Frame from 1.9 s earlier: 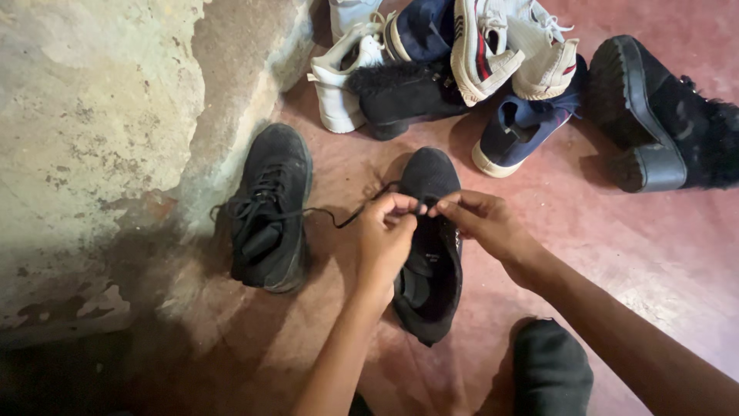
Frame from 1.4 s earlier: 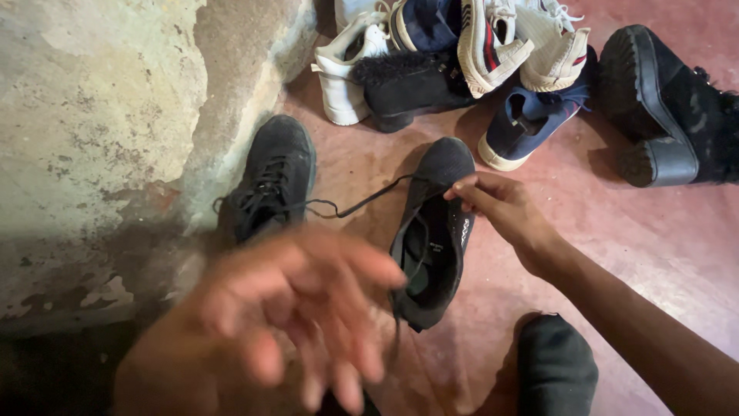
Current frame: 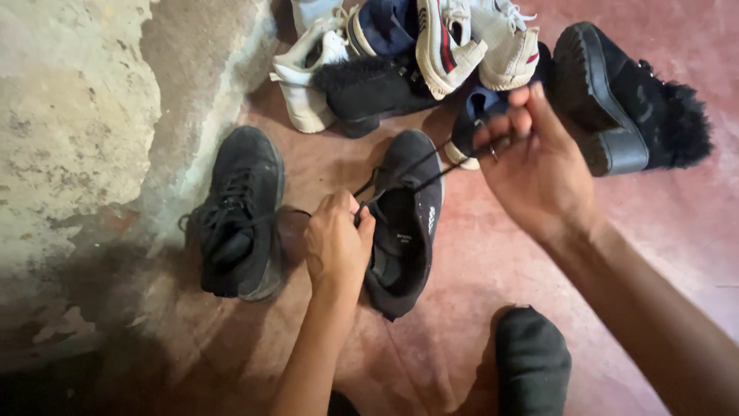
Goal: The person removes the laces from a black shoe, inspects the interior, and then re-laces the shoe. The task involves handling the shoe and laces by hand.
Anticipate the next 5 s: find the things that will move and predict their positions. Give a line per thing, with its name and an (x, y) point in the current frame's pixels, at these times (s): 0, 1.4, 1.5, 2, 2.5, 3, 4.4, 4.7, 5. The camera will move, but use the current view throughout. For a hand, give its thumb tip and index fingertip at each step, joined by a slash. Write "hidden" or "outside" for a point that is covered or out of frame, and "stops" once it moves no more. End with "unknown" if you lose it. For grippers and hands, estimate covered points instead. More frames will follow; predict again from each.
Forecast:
black suede shoe: (404, 224) (391, 228) (394, 228) (397, 231) (392, 223) (396, 231) (414, 233) stops
black shoelace: (418, 185) (440, 223) (382, 189) (401, 210) (367, 209) (374, 210) (405, 276) (400, 274) (409, 264)
left hand: (365, 209)/(351, 211) (376, 228)/(358, 230) (378, 223)/(355, 215) (386, 213)/(374, 199) (383, 206)/(375, 198) (363, 195)/(362, 201) (447, 182)/(417, 162) (431, 184)/(398, 183) (434, 186)/(417, 206)
right hand: (535, 92)/(520, 110) (449, 209)/(465, 173) (414, 218)/(427, 176) (428, 231)/(417, 205) (408, 330)/(363, 306) (426, 227)/(410, 205) (443, 227)/(445, 185) (445, 231)/(437, 193) (452, 236)/(446, 201)

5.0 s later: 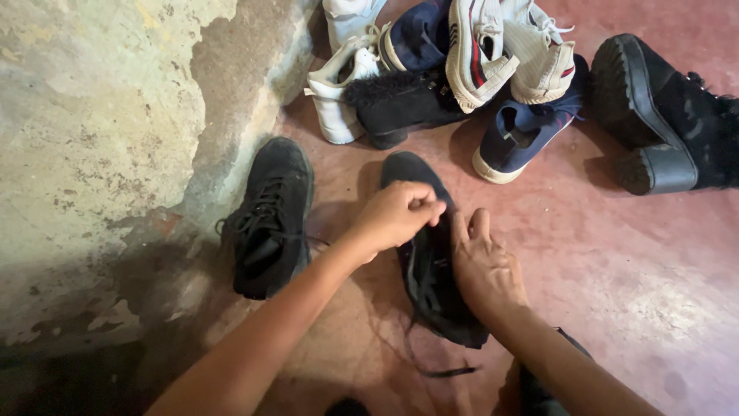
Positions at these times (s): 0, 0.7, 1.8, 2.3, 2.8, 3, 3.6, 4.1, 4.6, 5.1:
black suede shoe: (430, 248) (446, 238) (446, 239) (447, 238) (445, 239) (443, 240) (435, 234) (439, 234) (442, 235) (437, 231)
black shoelace: (420, 277) (434, 204) (436, 243) (371, 231) (433, 206) (421, 234) (411, 180) (412, 205) (425, 191) (353, 203)
left hand: (449, 202)/(432, 221) (435, 204)/(421, 179) (451, 196)/(461, 186) (450, 186)/(443, 183) (433, 174)/(421, 176) (421, 190)/(416, 185) (378, 121)/(376, 125) (427, 191)/(430, 163) (430, 170)/(422, 167) (304, 157)/(288, 148)
right hand: (467, 251)/(462, 216) (469, 246)/(466, 194) (479, 246)/(467, 196) (479, 246)/(467, 194) (476, 245)/(454, 198) (465, 247)/(447, 209) (476, 240)/(464, 212) (461, 242)/(459, 194) (468, 238)/(455, 197) (460, 240)/(455, 190)

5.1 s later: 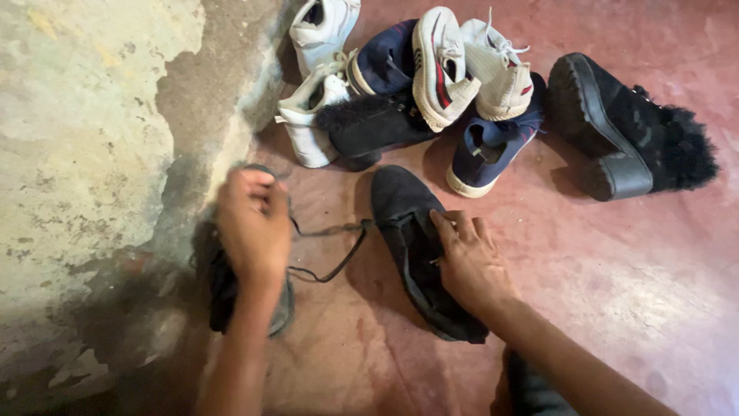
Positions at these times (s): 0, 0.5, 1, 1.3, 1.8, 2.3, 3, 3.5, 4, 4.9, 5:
black suede shoe: (421, 252) (420, 264) (423, 262) (425, 258) (429, 260) (422, 277) (410, 275) (399, 263) (399, 275) (409, 279) (408, 282)
black shoelace: (335, 231) (323, 223) (360, 215) (389, 228) (361, 215) (366, 221) (364, 229) (372, 221) (379, 228) (369, 209) (364, 209)
left hand: (283, 188)/(266, 180) (386, 245)/(381, 228) (356, 255)/(354, 217) (330, 245)/(309, 213) (418, 244)/(383, 230) (397, 260)/(381, 246) (383, 241)/(380, 233) (370, 243)/(361, 235) (379, 262)/(370, 245) (365, 207)/(372, 199) (342, 193)/(352, 188)
right hand: (444, 260)/(435, 210) (408, 236)/(404, 223) (393, 239)/(395, 228) (470, 180)/(441, 193) (464, 197)/(454, 187) (390, 246)/(411, 238) (417, 229)/(426, 249) (427, 186)/(427, 212) (439, 194)/(429, 206) (408, 273)/(411, 198) (412, 279)/(408, 207)

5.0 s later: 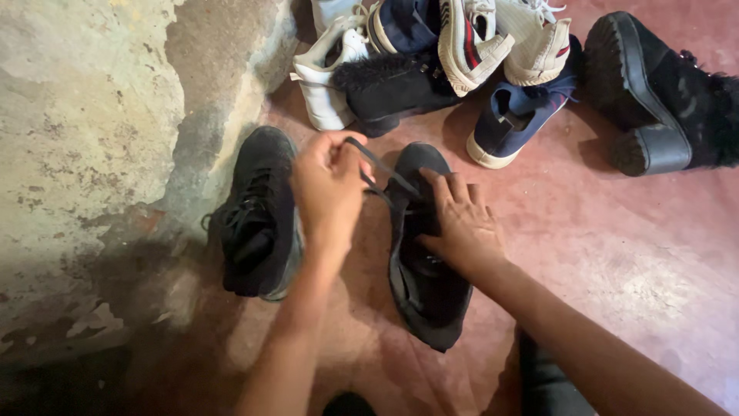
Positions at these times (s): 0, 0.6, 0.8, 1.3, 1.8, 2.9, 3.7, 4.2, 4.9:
black suede shoe: (425, 246) (421, 244) (422, 245) (420, 246) (429, 245) (421, 227) (416, 233) (418, 233) (424, 232)
black shoelace: (381, 168) (367, 194) (370, 192) (372, 191) (367, 193) (359, 191) (341, 186) (342, 192) (402, 191)
left hand: (358, 149)/(369, 144) (403, 212)/(369, 192) (409, 214)/(385, 210) (385, 197)/(370, 199) (366, 188)/(359, 197) (386, 206)/(373, 220) (339, 183)/(329, 164) (406, 198)/(390, 192) (398, 196)/(388, 191)
right hand: (426, 245)/(426, 169) (418, 237)/(432, 190) (417, 239)/(432, 187) (415, 241)/(424, 191) (421, 239)/(451, 195) (447, 221)/(440, 184) (453, 228)/(424, 195) (457, 231)/(429, 191) (475, 213)/(466, 225)

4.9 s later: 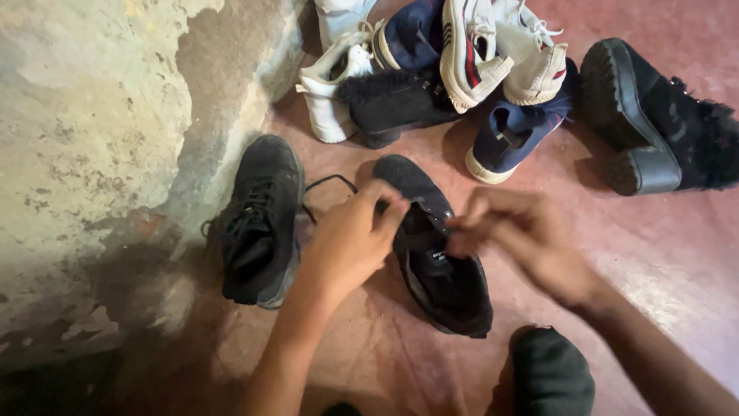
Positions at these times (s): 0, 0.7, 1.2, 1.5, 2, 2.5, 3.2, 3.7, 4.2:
black suede shoe: (434, 245) (433, 241) (429, 237) (431, 237) (430, 243) (423, 244) (433, 255) (431, 252) (442, 266)
black shoelace: (410, 203) (407, 202) (439, 219) (509, 220) (512, 206) (411, 233) (400, 259) (356, 175) (385, 189)
left hand: (407, 208)/(396, 203) (408, 220)/(388, 219) (454, 307)/(463, 312) (428, 265)/(437, 275) (409, 202)/(406, 195) (394, 195)/(389, 196) (422, 195)/(407, 201) (282, 119)/(301, 129) (399, 132)/(409, 117)
right hand: (482, 227)/(473, 238) (463, 231)/(467, 212) (425, 234)/(438, 221) (449, 289)/(449, 281) (439, 238)/(445, 195) (446, 236)/(439, 198) (462, 245)/(430, 197) (468, 243)/(435, 201) (382, 223)/(387, 191)

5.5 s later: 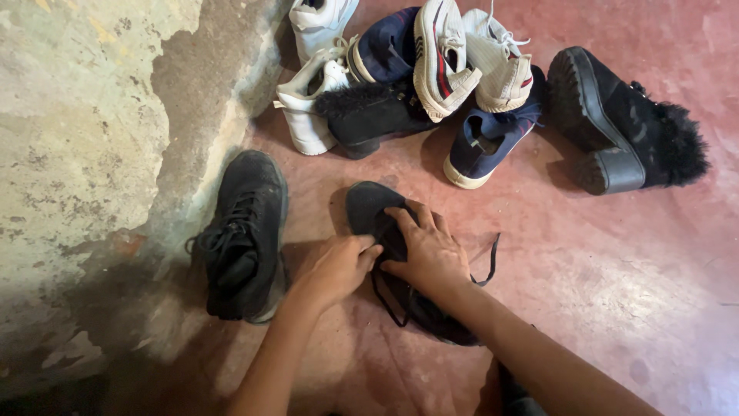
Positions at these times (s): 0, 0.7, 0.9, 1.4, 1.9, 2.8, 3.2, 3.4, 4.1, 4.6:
black suede shoe: (409, 261) (406, 262) (409, 264) (409, 263) (412, 264) (410, 264) (416, 260) (416, 262) (413, 226) (402, 225)
black shoelace: (383, 277) (321, 182) (338, 181) (366, 211) (381, 246) (285, 180) (316, 206) (305, 194) (333, 178) (333, 178)
left hand: (379, 247)/(368, 253) (242, 123)/(277, 136) (351, 192)/(361, 189) (377, 260)/(366, 237) (380, 219)/(378, 241) (254, 186)/(276, 208) (337, 211)/(319, 222) (325, 205)/(303, 180) (401, 259)/(371, 212) (389, 265)/(372, 244)
right hand: (386, 269)/(386, 204) (392, 269)/(397, 210) (392, 270)/(396, 209) (394, 271)/(395, 210) (399, 266)/(397, 208) (393, 268)/(395, 204) (396, 252)/(408, 207) (433, 279)/(421, 222) (446, 238)/(447, 217) (419, 265)/(437, 232)

